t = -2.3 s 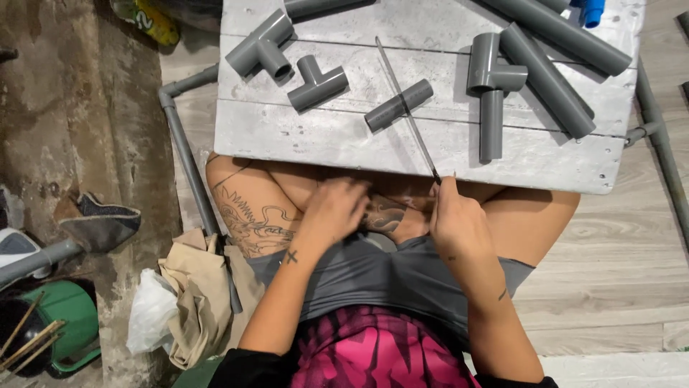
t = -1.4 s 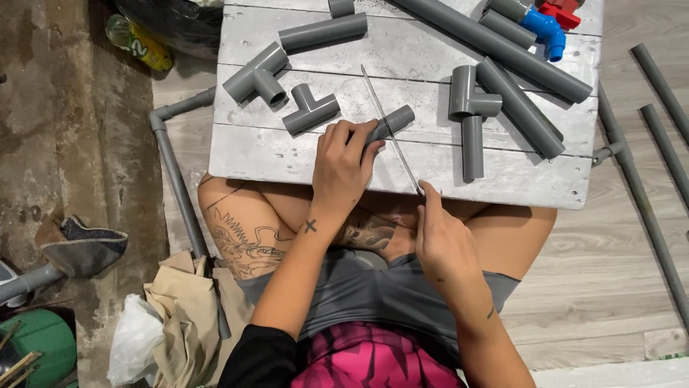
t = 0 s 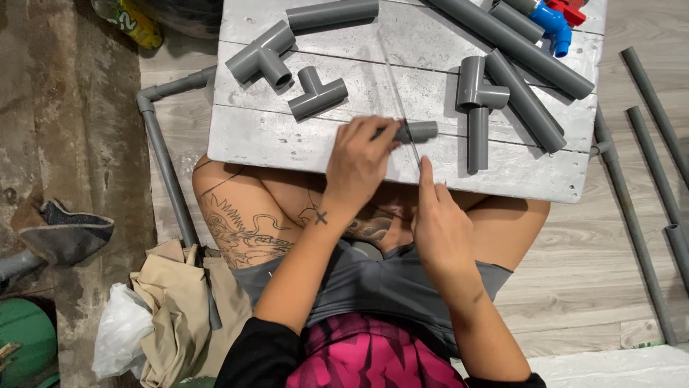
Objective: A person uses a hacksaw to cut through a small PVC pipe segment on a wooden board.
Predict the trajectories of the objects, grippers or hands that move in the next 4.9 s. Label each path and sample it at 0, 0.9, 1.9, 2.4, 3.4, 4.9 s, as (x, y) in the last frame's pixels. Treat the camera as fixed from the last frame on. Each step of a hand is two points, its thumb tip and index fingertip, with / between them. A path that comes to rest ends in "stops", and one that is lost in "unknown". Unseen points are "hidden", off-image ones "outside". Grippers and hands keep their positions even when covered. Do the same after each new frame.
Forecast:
hacksaw blade with black handle: (402, 110) (408, 117) (397, 95) (399, 95) (405, 94) (409, 99)
right hand: (429, 205)/(426, 158) (441, 203)/(433, 165) (428, 175)/(426, 141) (425, 168)/(424, 154) (423, 176)/(418, 179) (425, 181)/(423, 189)

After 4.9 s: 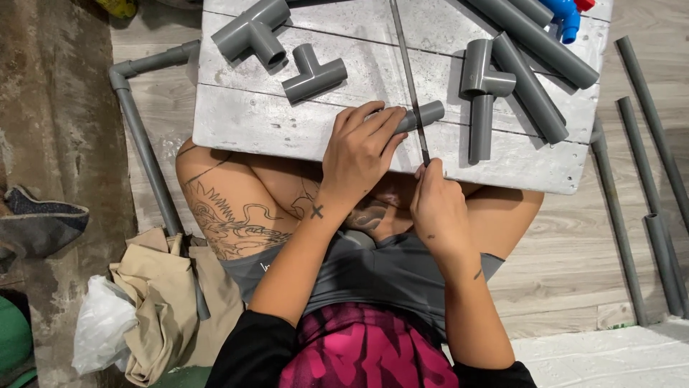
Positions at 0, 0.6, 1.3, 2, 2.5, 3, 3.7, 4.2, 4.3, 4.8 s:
hacksaw blade with black handle: (410, 84) (406, 81) (405, 72) (407, 73) (404, 70) (408, 71) (403, 72) (401, 69) (400, 69) (396, 71)
short gray PVC pipe segment: (411, 120) (407, 114) (406, 108) stops
right hand: (423, 172)/(421, 180) (426, 169)/(425, 179) (428, 169)/(426, 169) (425, 161)/(425, 160) (424, 157)/(423, 157) (418, 159)/(414, 167) (415, 155)/(416, 162) (418, 159)/(420, 167) (421, 155)/(423, 169) (424, 156)/(424, 161)

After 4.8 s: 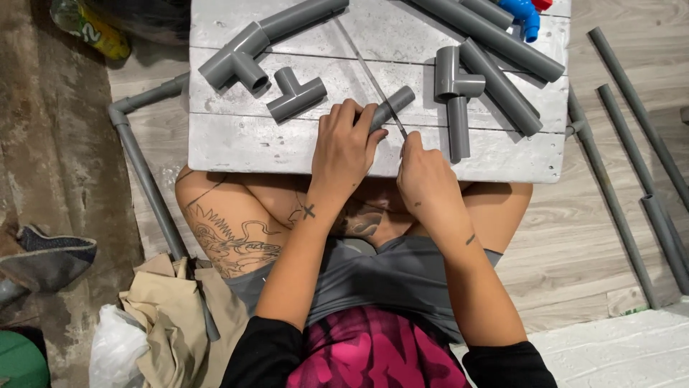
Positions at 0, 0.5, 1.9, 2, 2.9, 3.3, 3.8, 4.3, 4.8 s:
hacksaw blade with black handle: (374, 82) (376, 72) (386, 82) (384, 77) (389, 87) (392, 92) (392, 86) (392, 87) (387, 78)
left hand: (385, 127)/(374, 109) (382, 118)/(377, 96) (386, 122)/(384, 107) stops
right hand: (409, 155)/(410, 161) (404, 149)/(405, 149) (410, 166)/(406, 156) (408, 158)/(403, 149) (412, 160)/(406, 156) (413, 178)/(409, 175) (415, 173)/(409, 167) (417, 176)/(408, 172) (408, 163)/(403, 162)

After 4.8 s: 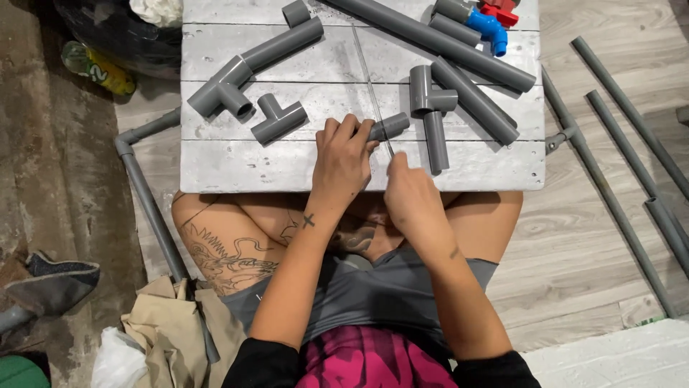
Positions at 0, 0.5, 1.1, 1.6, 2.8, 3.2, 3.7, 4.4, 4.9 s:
hacksaw blade with black handle: (374, 97) (375, 96) (384, 102) (378, 107) (384, 138) (372, 131) (371, 133) (409, 182) (415, 180)
short gray PVC pipe segment: (382, 130) (382, 133) (386, 137) (382, 135) (379, 131) (371, 130) (368, 128) stops
left hand: (378, 139)/(374, 126) (378, 140)/(375, 128) (382, 144)/(376, 132) (378, 142)/(374, 130) (374, 140)/(369, 128) (368, 138)/(362, 127) (365, 136)/(356, 122) (361, 142)/(355, 122) (363, 143)/(356, 124)
right hand: (400, 176)/(396, 176) (397, 172)/(395, 174) (399, 178)/(397, 181) (399, 183)/(396, 185) (411, 211)/(414, 218) (396, 194)/(407, 162) (411, 197)/(400, 179) (454, 249)/(445, 233) (466, 240)/(450, 230)

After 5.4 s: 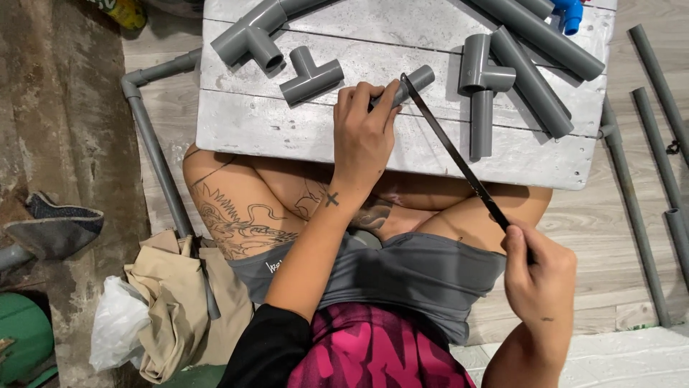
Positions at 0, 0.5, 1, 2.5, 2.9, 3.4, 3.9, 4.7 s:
hacksaw blade with black handle: (456, 157) (480, 159) (519, 161) (419, 84) (413, 81) (415, 83) (412, 73) (537, 40)
short gray PVC pipe segment: (403, 89) (405, 93) (405, 98) (414, 99) (411, 97) (413, 98) (412, 100) (428, 119)
left hand: (393, 109)/(399, 81) (390, 110)/(405, 84) (383, 116)/(410, 96) (410, 111)/(407, 90) (407, 112)/(407, 79) (407, 112)/(407, 92) (411, 112)/(405, 92) (421, 127)/(426, 100)
right hand: (512, 232)/(504, 220) (557, 230)/(549, 221) (611, 215)/(591, 210) (448, 164)/(440, 150) (440, 163)/(432, 150) (440, 166)/(429, 161) (428, 151)/(420, 151) (468, 116)/(474, 126)

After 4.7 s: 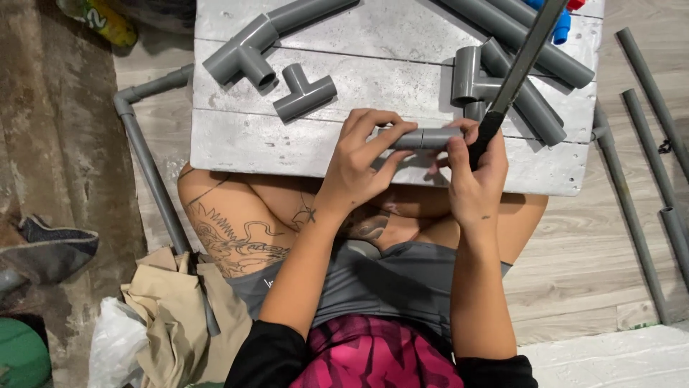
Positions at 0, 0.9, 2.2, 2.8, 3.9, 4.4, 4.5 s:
hacksaw blade with black handle: (524, 63) (527, 36) (410, 70) stops
short gray PVC pipe segment: (421, 139) (422, 129) (389, 125) (404, 128) (415, 118) (415, 125) (415, 126)
left hand: (415, 147)/(418, 122) (383, 88)/(387, 112) (372, 137)/(382, 110) (375, 120)/(374, 126) (397, 84)/(388, 98) (404, 87)/(394, 99) (407, 87)/(395, 99)
right hand: (460, 136)/(466, 145) (444, 116)/(465, 140) (420, 146)/(438, 88) (412, 136)/(431, 139) (414, 115)/(438, 129) (416, 127)/(437, 140) (420, 128)/(436, 139)

